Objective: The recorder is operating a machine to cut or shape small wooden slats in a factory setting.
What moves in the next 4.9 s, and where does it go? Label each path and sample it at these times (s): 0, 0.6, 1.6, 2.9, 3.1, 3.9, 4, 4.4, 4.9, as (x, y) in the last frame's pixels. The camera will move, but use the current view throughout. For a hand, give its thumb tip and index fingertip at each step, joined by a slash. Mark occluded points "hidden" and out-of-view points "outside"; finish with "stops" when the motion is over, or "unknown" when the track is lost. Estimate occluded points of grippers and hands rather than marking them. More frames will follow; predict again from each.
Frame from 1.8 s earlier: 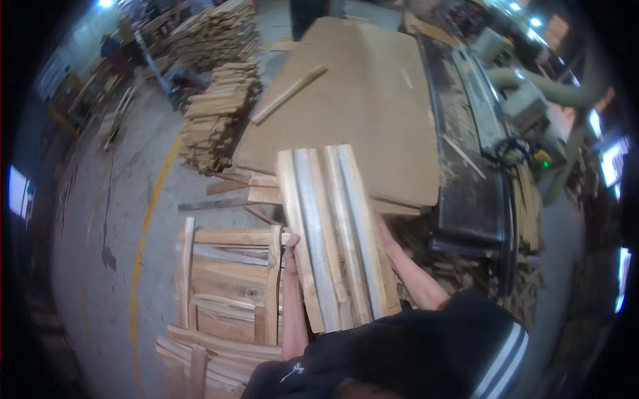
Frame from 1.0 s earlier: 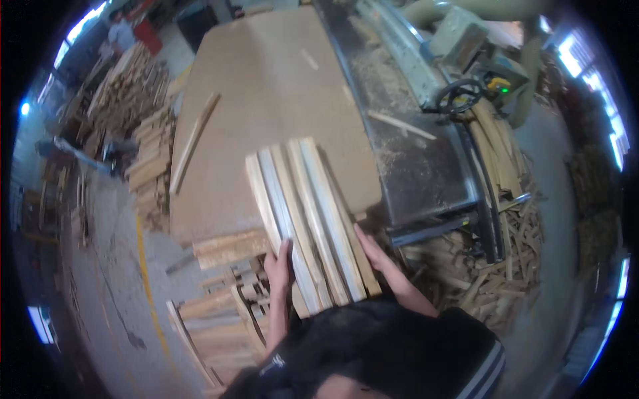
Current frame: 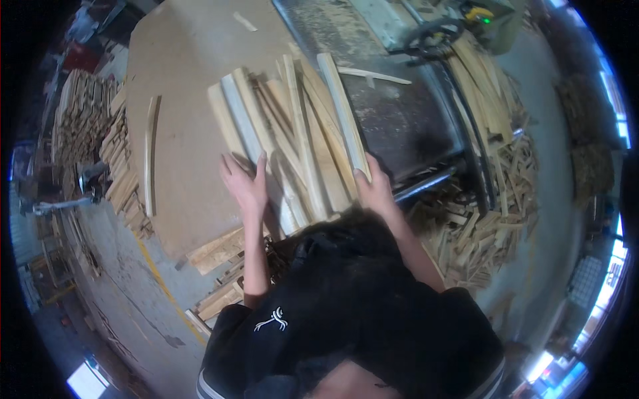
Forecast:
pale wooden slat: (343, 115) (441, 124) (422, 71) hidden hidden hidden hidden hidden hidden
wooden slat: (303, 138) (303, 138) (312, 98) (437, 128) (439, 128) (447, 119) (451, 120) (447, 120) (447, 117)
left hand: (266, 154)/(238, 152) (453, 162)/(439, 139) (312, 132)/(296, 130) (438, 139)/(440, 139) (445, 140)/(447, 139) (451, 138)/(454, 140) (450, 137)/(454, 139) (451, 138)/(458, 142) (457, 139)/(459, 143)
right hand: (359, 172)/(367, 153) (449, 182)/(457, 161) (417, 84)/(415, 76) (440, 183)/(452, 162) (442, 182)/(450, 163) (453, 179)/(453, 169) unknown

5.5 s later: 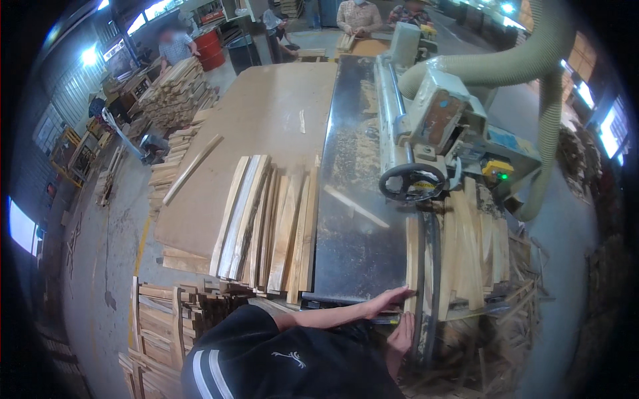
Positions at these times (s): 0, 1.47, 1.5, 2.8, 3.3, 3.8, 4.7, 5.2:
wooden slat: (411, 265) (414, 252) stops
left hand: (405, 286)/(415, 294) (304, 180)/(327, 166) (306, 180)/(327, 167) (339, 206)/(363, 206) (384, 391)/(380, 381) (378, 385)/(379, 372) (386, 381)/(378, 368) (389, 382)/(386, 375)
right hand: (403, 326)/(405, 315) (403, 302)/(404, 291) stops

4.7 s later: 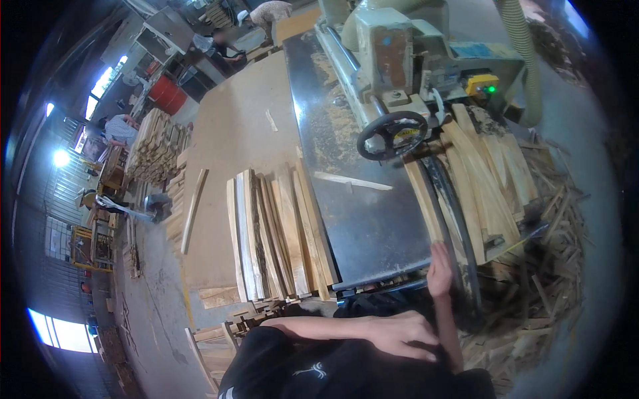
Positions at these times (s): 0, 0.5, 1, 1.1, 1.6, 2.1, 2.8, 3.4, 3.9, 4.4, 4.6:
wooden slat: (426, 203) (426, 203) (425, 204) (426, 203) (423, 202) (412, 172) (411, 167) hidden hidden hidden hidden
left hand: (429, 360)/(419, 346) (433, 358)/(431, 350) (430, 354)/(416, 343) (432, 354)/(424, 343) (431, 366)/(427, 352) (425, 350)/(419, 337) (426, 338)/(417, 328) (438, 349)/(423, 340) (434, 359)/(441, 352) (434, 330)/(428, 332) (417, 345)/(430, 343)
right hand: (436, 258)/(434, 246) (436, 257)/(434, 245) (435, 258)/(433, 245) (436, 258)/(434, 245) (433, 253)/(430, 239) (417, 202)/(413, 188) (408, 241)/(405, 236) stops

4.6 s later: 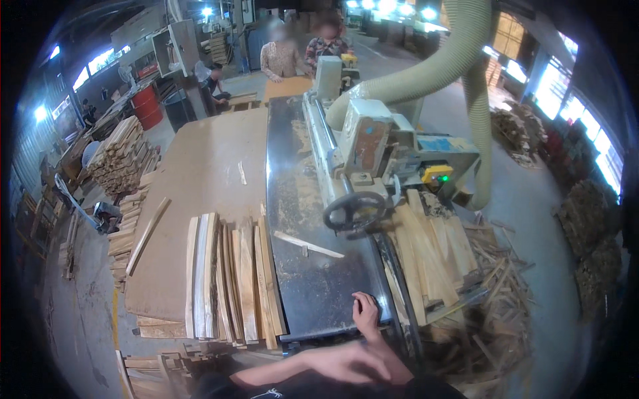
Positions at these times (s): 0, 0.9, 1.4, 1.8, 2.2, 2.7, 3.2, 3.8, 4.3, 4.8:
wooden slat: hidden hidden (261, 265) (261, 265) (261, 265) (261, 265) (267, 270) (343, 290) (378, 303) (380, 283)
left hand: (373, 379)/(385, 377) (389, 390)/(393, 387) (385, 380)/(369, 377) (377, 364)/(362, 362) (297, 309)/(284, 301) (283, 302)/(267, 290) (280, 303)/(274, 293) (323, 296)/(328, 295) (352, 290)/(368, 300) (393, 330)/(377, 312)
right hand: (357, 301)/(356, 295) (387, 103)/(410, 79) (341, 180)/(346, 177) (343, 189)/(355, 192) (335, 195)/(354, 192) (324, 216)/(324, 217) (306, 313)/(306, 306) (352, 331)/(359, 306) (369, 355)/(383, 335) (382, 352)/(375, 352)

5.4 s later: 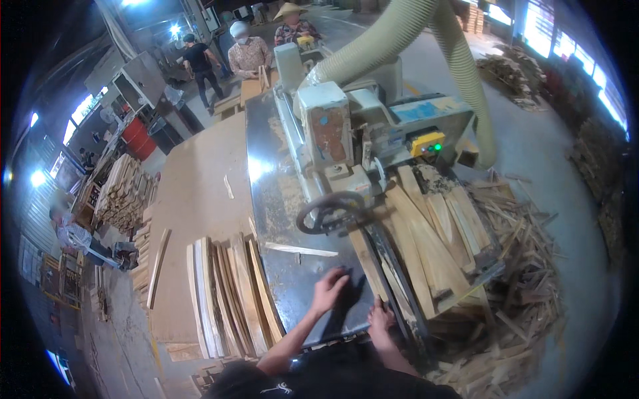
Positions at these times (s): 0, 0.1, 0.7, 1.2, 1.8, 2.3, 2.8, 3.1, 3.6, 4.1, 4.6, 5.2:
wooden slat: (368, 266) (365, 263) (356, 244) hidden hidden hidden hidden hidden hidden hidden hidden hidden
wooden slat: (246, 282) (246, 282) (249, 278) (314, 290) (345, 323) (367, 306) (371, 280) (366, 259) (362, 248) hidden hidden hidden
wooden slat: hidden hidden hidden (245, 295) (245, 295) (245, 295) (245, 295) (245, 295) (245, 295) (248, 302) (317, 298) (360, 304)
left hand: (345, 282)/(341, 272) (311, 288)/(301, 276) (261, 315)/(243, 307) (301, 288)/(329, 283) (325, 295)/(353, 303) (358, 291)/(368, 296) (385, 305)/(370, 283) (325, 289)/(319, 276) (265, 314)/(244, 308) (250, 311)/(245, 308) (316, 298)/(328, 293) (361, 311)/(360, 305)
right hand: (377, 296)/(374, 306) (374, 287)/(370, 297) (358, 253)/(353, 260) (336, 343)/(340, 319) (378, 377)/(377, 361) (389, 365)/(394, 353) (386, 330)/(378, 338) (378, 291)/(371, 300) (367, 258)/(362, 266) (339, 323)/(335, 323) (351, 356)/(352, 332) (380, 364)/(386, 348)

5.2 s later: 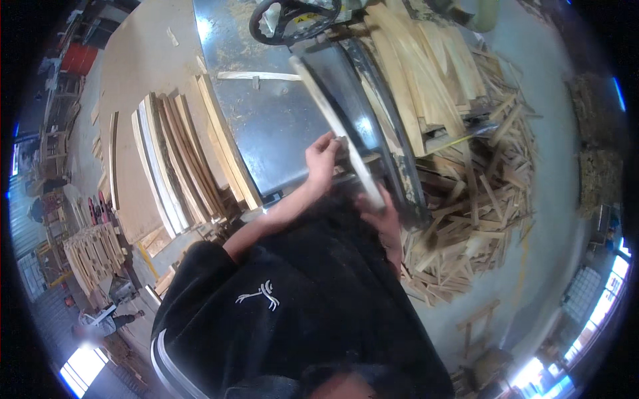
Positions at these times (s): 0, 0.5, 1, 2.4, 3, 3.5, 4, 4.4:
wooden slat: (338, 132) (352, 105) (347, 78) hidden hidden hidden hidden hidden
yellowish wooden slat: (228, 143) (228, 143) (228, 143) (298, 117) (341, 132) (359, 116) (345, 89) (348, 83)
left hand: (340, 139)/(339, 134) (368, 126)/(349, 99) (277, 105)/(262, 92) (284, 115)/(308, 112) (339, 132)/(340, 132) (368, 144)/(358, 126) (358, 98)/(343, 83) (256, 119)/(243, 111)
right hand: (366, 209)/(372, 188) (373, 164)/(365, 179) (353, 97)/(349, 115) (324, 190)/(331, 164) (362, 202)/(375, 178) (393, 182)/(375, 176) (362, 144)/(356, 159) (354, 118)/(351, 135)

